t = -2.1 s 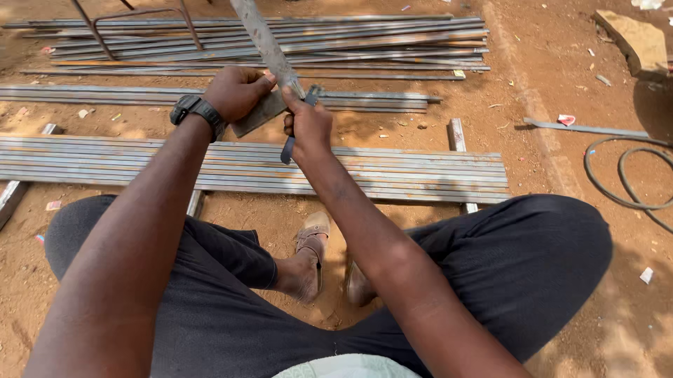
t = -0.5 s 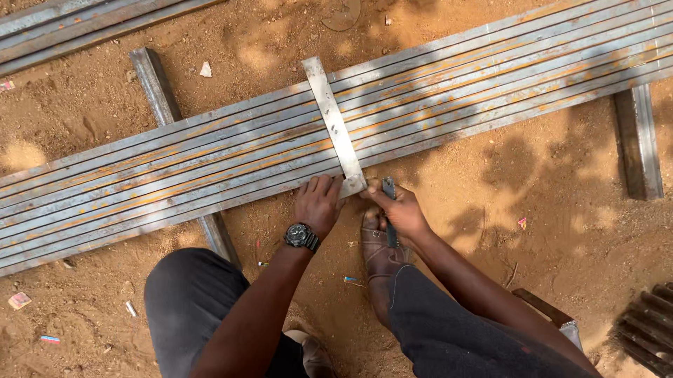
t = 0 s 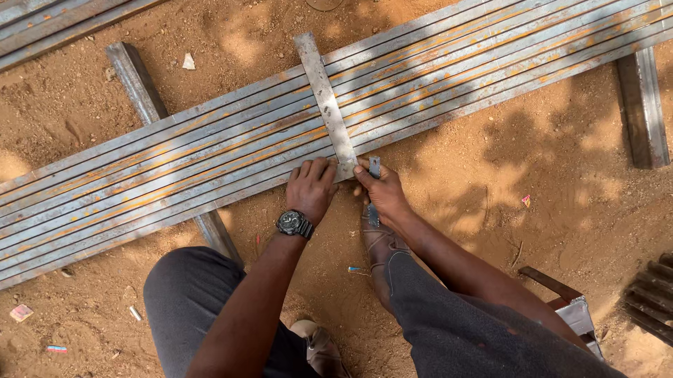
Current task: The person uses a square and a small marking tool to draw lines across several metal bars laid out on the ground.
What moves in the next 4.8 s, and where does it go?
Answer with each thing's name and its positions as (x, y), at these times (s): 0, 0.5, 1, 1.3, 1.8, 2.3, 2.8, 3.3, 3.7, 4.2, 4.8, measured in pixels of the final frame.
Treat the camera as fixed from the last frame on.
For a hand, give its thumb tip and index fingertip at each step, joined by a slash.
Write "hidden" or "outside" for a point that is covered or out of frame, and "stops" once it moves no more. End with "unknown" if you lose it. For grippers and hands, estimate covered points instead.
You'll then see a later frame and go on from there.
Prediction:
left hand: (336, 186)/(333, 160) (331, 181)/(334, 164) (332, 189)/(332, 167) (332, 187)/(332, 166) (333, 184)/(333, 167) (334, 193)/(332, 168) (325, 109)/(309, 65) (326, 109)/(312, 65) (326, 108)/(312, 64) (327, 108)/(311, 62) (335, 128)/(310, 66)

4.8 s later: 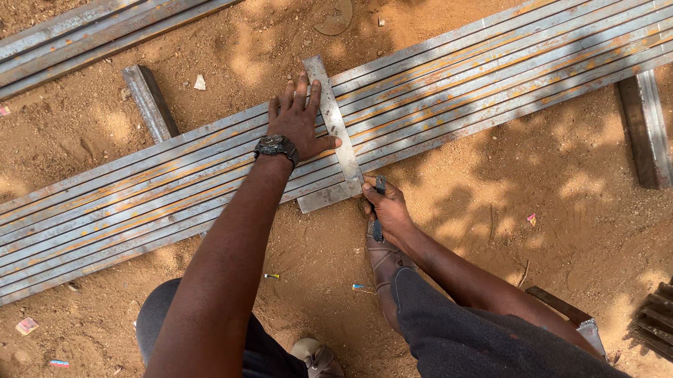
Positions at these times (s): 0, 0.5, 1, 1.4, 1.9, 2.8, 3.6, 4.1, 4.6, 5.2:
small dark marking tool: (379, 207) (387, 196) (335, 98) (334, 129) (368, 187) (343, 131) (351, 121) (358, 161) (382, 188) (349, 133)
right hand: (364, 188)/(358, 181) (372, 183)/(384, 180) (335, 99)/(339, 83) (333, 112)/(330, 98) (368, 188)/(363, 174) (342, 121)/(341, 109) (343, 102)/(343, 78) (354, 143)/(350, 127) (371, 173)/(365, 156) (345, 111)/(339, 96)

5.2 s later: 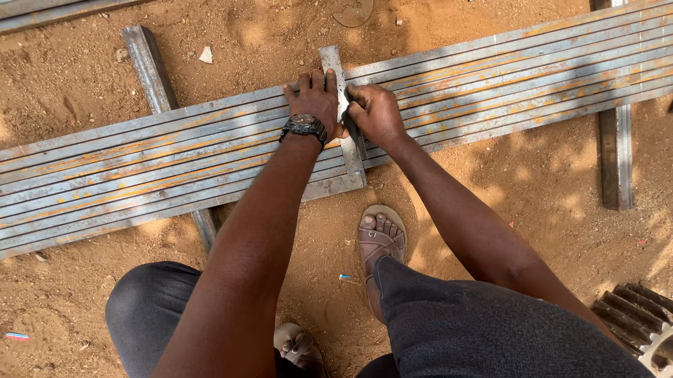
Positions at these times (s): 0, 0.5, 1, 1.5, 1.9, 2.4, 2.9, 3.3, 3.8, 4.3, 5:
metal try square: (343, 116) (347, 117) (347, 113) (311, 128) (189, 158) (162, 160) (185, 140) (203, 122) (203, 118) (204, 114) (212, 120)
small dark marking tool: (354, 128) (376, 193) (383, 207) (344, 229) (305, 243) (306, 197) (312, 235) (252, 286) (261, 201) (252, 209) (248, 220)
left hand: (344, 136)/(327, 70) (347, 135)/(329, 68) (349, 128)/(330, 61) (310, 189)/(284, 163) (265, 212)/(251, 196) (209, 225)/(179, 195) (202, 201)/(186, 162) (218, 177)/(193, 138) (218, 175)/(192, 136) (223, 181)/(195, 138) (213, 140)/(203, 82)
right hand: (355, 106)/(350, 90) (369, 172)/(368, 157) (381, 185)/(387, 183) (323, 204)/(327, 204) (270, 237)/(276, 233) (264, 191)/(274, 184) (262, 218)/(284, 200) (214, 304)/(236, 271) (238, 198)/(243, 196) (233, 187)/(233, 188) (244, 187)/(241, 190)

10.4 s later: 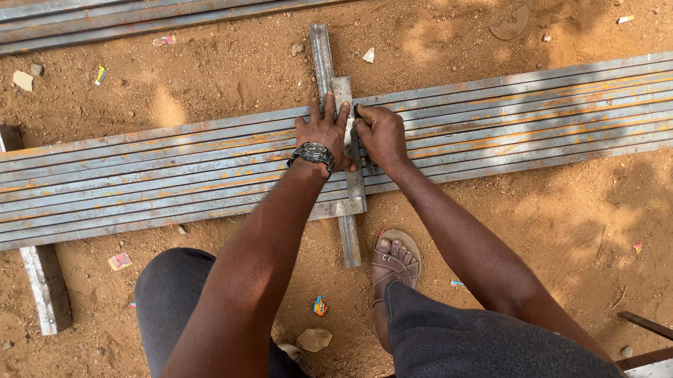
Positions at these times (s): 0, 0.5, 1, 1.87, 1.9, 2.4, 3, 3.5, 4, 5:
metal try square: (350, 145) (352, 142) (353, 146) (356, 141) (356, 142) (356, 137) (357, 135) (359, 134) (363, 147) (66, 76)
small dark marking tool: (365, 142) (376, 215) (376, 144) (384, 218) (385, 218) (371, 134) (381, 214) (396, 204) (386, 228) (196, 368)
left hand: (351, 172)/(345, 102) (354, 171)/(345, 99) (354, 173)/(347, 101) (359, 172)/(350, 100) (359, 172)/(350, 100) (355, 166)/(349, 92) (360, 165)/(352, 91) (361, 164)/(353, 89) (370, 171)/(345, 99) (139, 127)/(133, 117)
right hand: (356, 120)/(359, 106) (370, 193)/(368, 183) (369, 126)/(374, 107) (377, 200)/(374, 185) (377, 200)/(374, 186) (363, 113)/(368, 94) (376, 193)/(374, 177) (397, 185)/(402, 172) (366, 205)/(371, 207) outside/(156, 337)

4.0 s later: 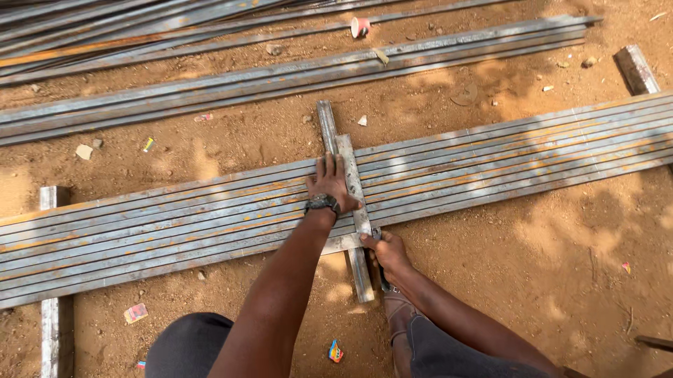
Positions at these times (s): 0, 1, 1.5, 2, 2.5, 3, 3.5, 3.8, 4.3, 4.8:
metal try square: (354, 189) (157, 132) (93, 140) outside outside (213, 170) (222, 175) (217, 168) (217, 171) (225, 174)
small dark marking tool: (380, 257) (236, 311) (203, 357) (183, 296) (182, 259) (290, 284) (218, 337) (238, 257) hidden hidden
left hand: (362, 206)/(338, 155) (194, 168)/(188, 165) (143, 188)/(132, 182) outside outside (213, 216)/(206, 183) (219, 213)/(213, 175) (219, 211)/(211, 173) (219, 214)/(208, 181) (223, 189)/(213, 139)
right hand: (361, 238)/(365, 241) (197, 313)/(210, 279) (159, 353)/(175, 342) (140, 272)/(152, 267) (142, 230)/(153, 230) (255, 271)/(266, 268) (199, 361)/(216, 340) (214, 267)/(228, 264) (230, 227)/(233, 234) (241, 229)/(241, 235)

